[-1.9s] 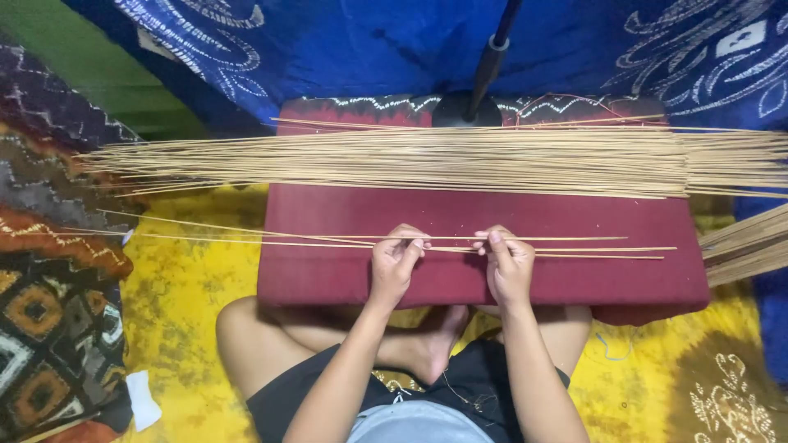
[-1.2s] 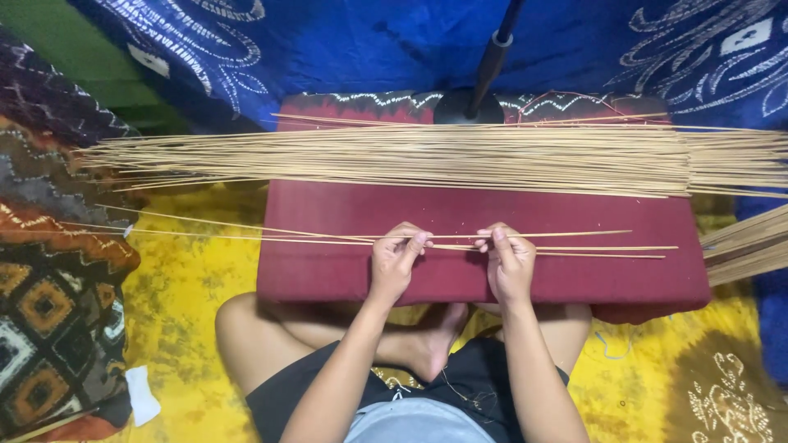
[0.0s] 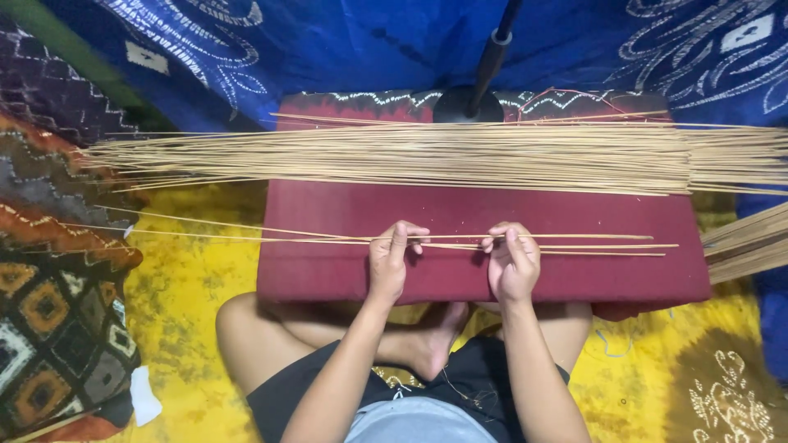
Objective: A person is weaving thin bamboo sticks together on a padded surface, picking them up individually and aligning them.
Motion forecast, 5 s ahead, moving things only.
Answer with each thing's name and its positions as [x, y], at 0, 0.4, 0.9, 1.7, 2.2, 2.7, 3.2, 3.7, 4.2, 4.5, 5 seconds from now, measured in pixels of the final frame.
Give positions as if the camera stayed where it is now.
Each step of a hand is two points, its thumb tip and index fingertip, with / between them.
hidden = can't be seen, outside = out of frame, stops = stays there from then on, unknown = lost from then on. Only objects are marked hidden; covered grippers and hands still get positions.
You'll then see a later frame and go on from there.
thin bamboo stick: [367, 237] [381, 234] [391, 235] [396, 231] [399, 230] [405, 233] [405, 236] [406, 233] [398, 241] [389, 238] [372, 237]
left hand: [401, 222]/[427, 231] [403, 224]/[419, 230] [410, 225]/[424, 234] [408, 225]/[420, 229] [403, 222]/[421, 230] [409, 224]/[424, 235] [415, 228]/[426, 238] [417, 228]/[425, 232] [431, 238]/[439, 243] [429, 234]/[436, 237] [427, 234]/[434, 236]
right hand: [513, 229]/[494, 232] [518, 231]/[502, 229] [514, 229]/[495, 233] [510, 227]/[493, 231] [510, 226]/[497, 231] [506, 229]/[491, 233] [501, 230]/[486, 237] [495, 230]/[476, 231] [500, 234]/[486, 240] [496, 231]/[482, 233] [512, 231]/[490, 223]

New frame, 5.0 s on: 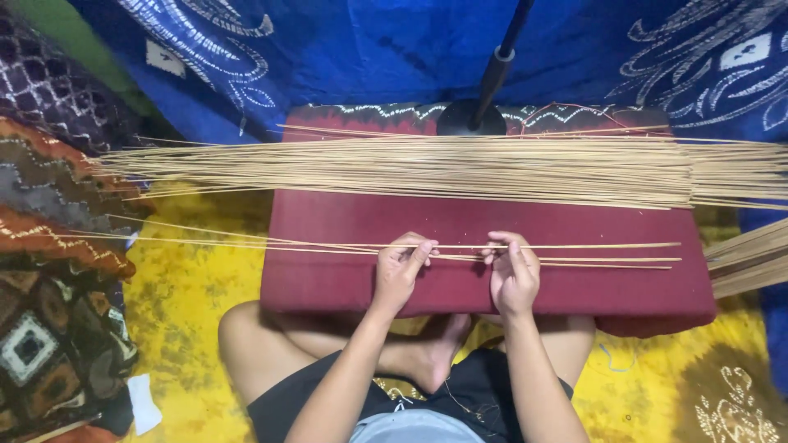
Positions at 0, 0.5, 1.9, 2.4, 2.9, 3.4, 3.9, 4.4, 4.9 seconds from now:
thin bamboo stick: [376, 246] [374, 251] [380, 246] [388, 245] [387, 245] [391, 242] [379, 235] [355, 235] [338, 234]
left hand: [430, 244]/[437, 246] [431, 247]/[438, 250] [406, 238]/[421, 241] [421, 238]/[431, 252] [420, 240]/[433, 251] [398, 232]/[416, 239] [397, 233]/[407, 233] [407, 234]/[414, 232] [414, 235]/[420, 235]
right hand: [515, 242]/[492, 234] [507, 241]/[488, 247] [519, 241]/[496, 246] [506, 244]/[487, 250] [514, 242]/[494, 252] [518, 239]/[504, 243] [529, 241]/[515, 238] [516, 241]/[510, 239] [518, 240]/[507, 245]

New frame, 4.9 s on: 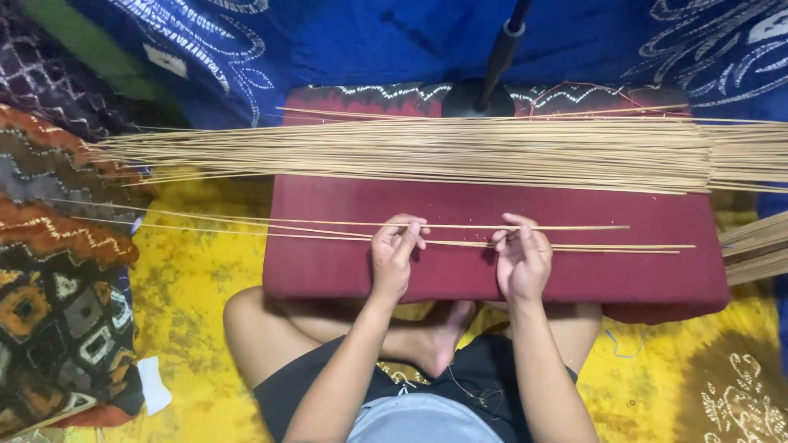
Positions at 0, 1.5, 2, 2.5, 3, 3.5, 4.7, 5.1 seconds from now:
thin bamboo stick: [339, 221] [337, 224] [340, 228] [338, 233] [340, 236] [341, 248] [345, 242] [349, 241]
left hand: [416, 222]/[423, 223] [472, 245]/[472, 241] [415, 229]/[414, 214] [483, 242]/[481, 231] [482, 241]/[482, 233] [484, 246]/[486, 236] [478, 240]/[489, 238] [471, 248]/[478, 234]

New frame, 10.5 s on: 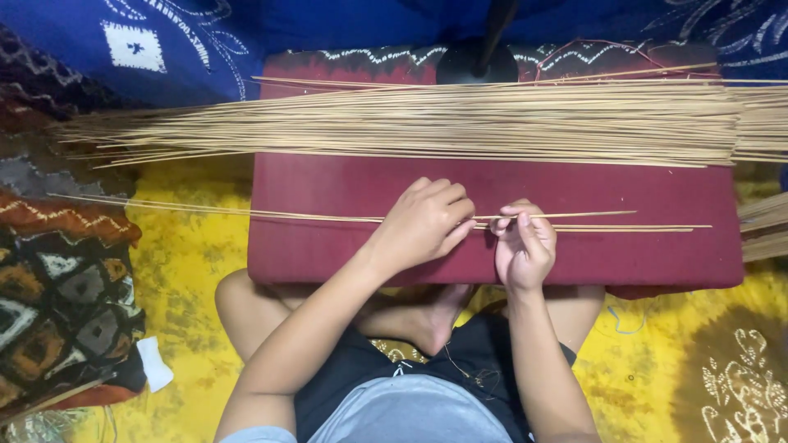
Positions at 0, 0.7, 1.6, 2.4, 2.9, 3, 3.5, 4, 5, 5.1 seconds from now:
left hand: [471, 226]/[466, 217] [478, 222]/[466, 217] [470, 228]/[469, 223] [455, 219]/[454, 216] [378, 196]/[379, 199] [396, 206]/[409, 185] [455, 223]/[448, 222] [454, 226]/[451, 218] stops

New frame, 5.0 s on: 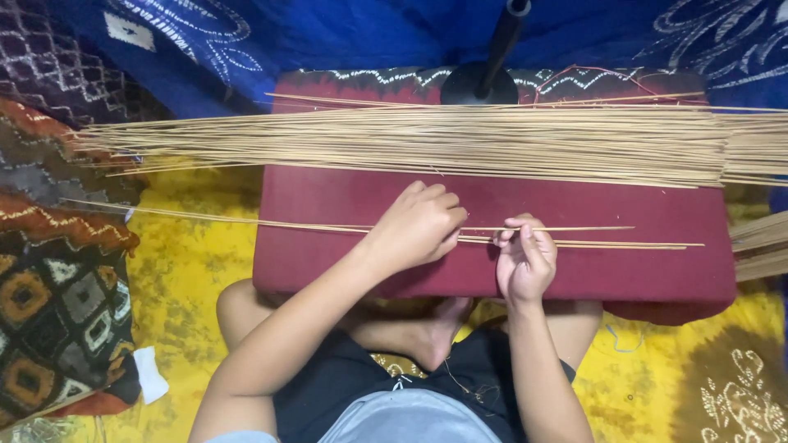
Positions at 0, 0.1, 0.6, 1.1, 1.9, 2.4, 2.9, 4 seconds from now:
thin bamboo stick: [347, 226] [349, 226] [351, 232] [347, 223] [349, 221] [342, 226] [362, 239] [412, 237]
left hand: [456, 234]/[452, 227] [457, 233]/[455, 226] [459, 239]/[458, 227] [388, 221]/[399, 222] [323, 230]/[323, 243] [392, 232]/[394, 213] [438, 244]/[441, 233] [456, 237]/[461, 237]
right hand: [527, 228]/[507, 225] [527, 228]/[509, 225] [530, 228]/[511, 224] [531, 228]/[512, 223] [532, 228]/[515, 224] [542, 230]/[525, 224] [509, 237]/[490, 229] [490, 242]/[471, 240]

